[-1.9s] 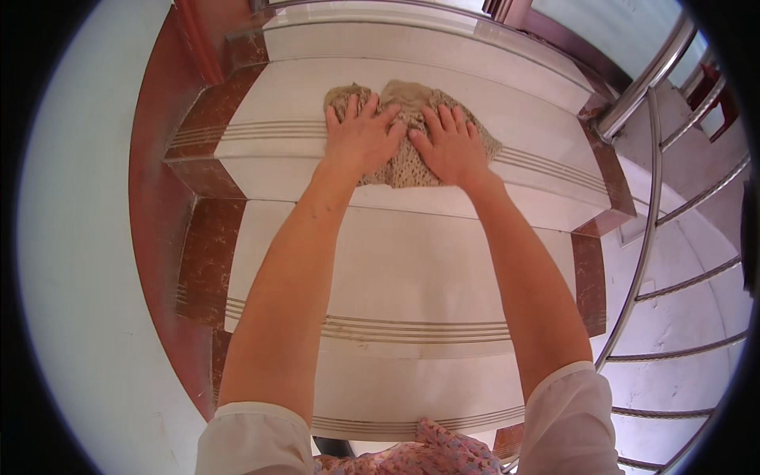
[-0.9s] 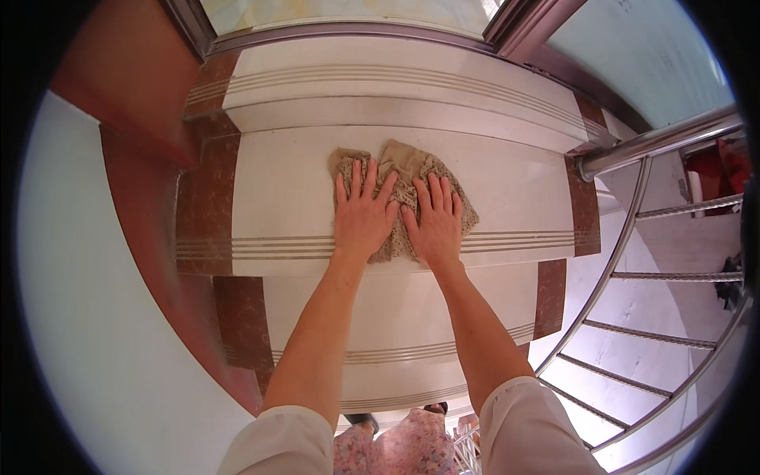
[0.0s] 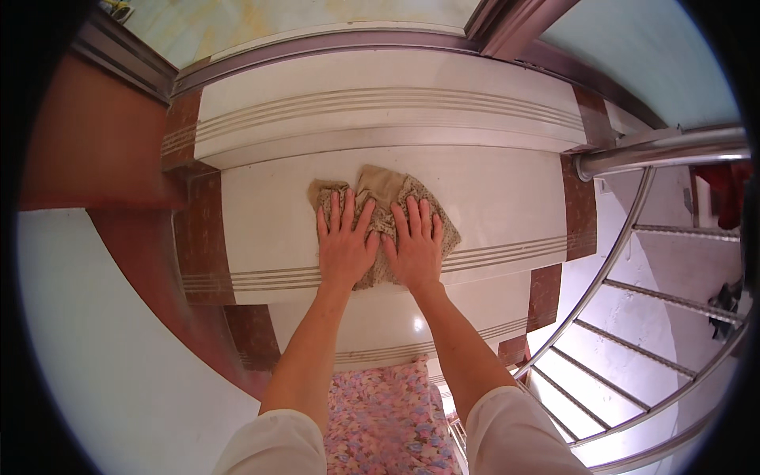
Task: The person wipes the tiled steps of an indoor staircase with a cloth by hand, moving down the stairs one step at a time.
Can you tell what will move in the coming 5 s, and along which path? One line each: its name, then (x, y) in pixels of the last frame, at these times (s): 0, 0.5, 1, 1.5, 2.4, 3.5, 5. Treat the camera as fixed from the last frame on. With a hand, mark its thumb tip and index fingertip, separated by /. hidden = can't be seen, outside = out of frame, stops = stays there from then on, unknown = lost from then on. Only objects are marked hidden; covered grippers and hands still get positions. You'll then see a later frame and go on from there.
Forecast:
brown cleaning cloth: (382, 223) (382, 226) (376, 225) (364, 216) (285, 208) (319, 264) (475, 206)

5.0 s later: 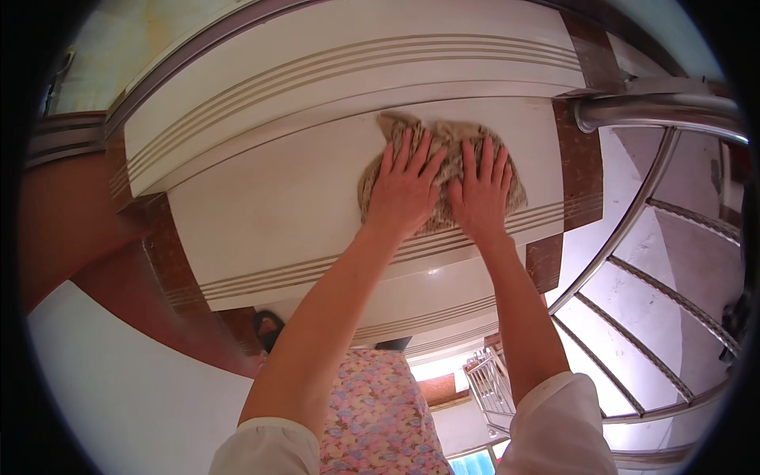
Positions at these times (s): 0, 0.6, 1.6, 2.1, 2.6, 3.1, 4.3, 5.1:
brown cleaning cloth: (442, 172) (452, 148) (495, 146) (496, 147) (498, 156) (492, 185) (488, 182) (527, 194)
left hand: (433, 186)/(441, 150) (441, 153)/(444, 119) (489, 160)/(494, 128) (488, 160)/(491, 128) (485, 159)/(493, 127) (484, 193)/(502, 167) (461, 193)/(482, 165) (504, 212)/(521, 185)
right hand: (452, 182)/(466, 144) (453, 142)/(471, 105) (496, 149)/(514, 112) (494, 147)/(509, 109) (500, 161)/(524, 135) (490, 202)/(515, 178) (482, 190)/(517, 176) (525, 208)/(554, 185)

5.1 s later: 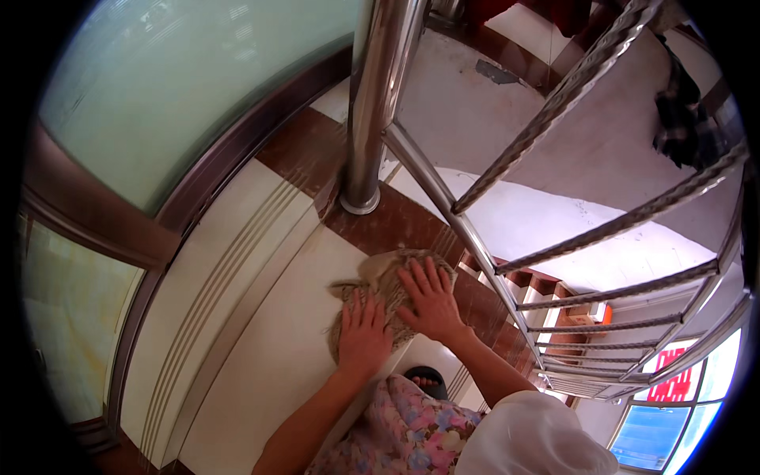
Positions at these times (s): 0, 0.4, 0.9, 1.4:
brown cleaning cloth: (389, 298) (389, 235) (392, 281) (413, 265)
left hand: (387, 327)/(378, 298) (397, 251)/(390, 224) (391, 307)/(381, 277) (416, 290)/(408, 262)
right hand: (400, 308)/(403, 268) (401, 228)/(407, 197) (398, 285)/(393, 252) (424, 269)/(427, 235)

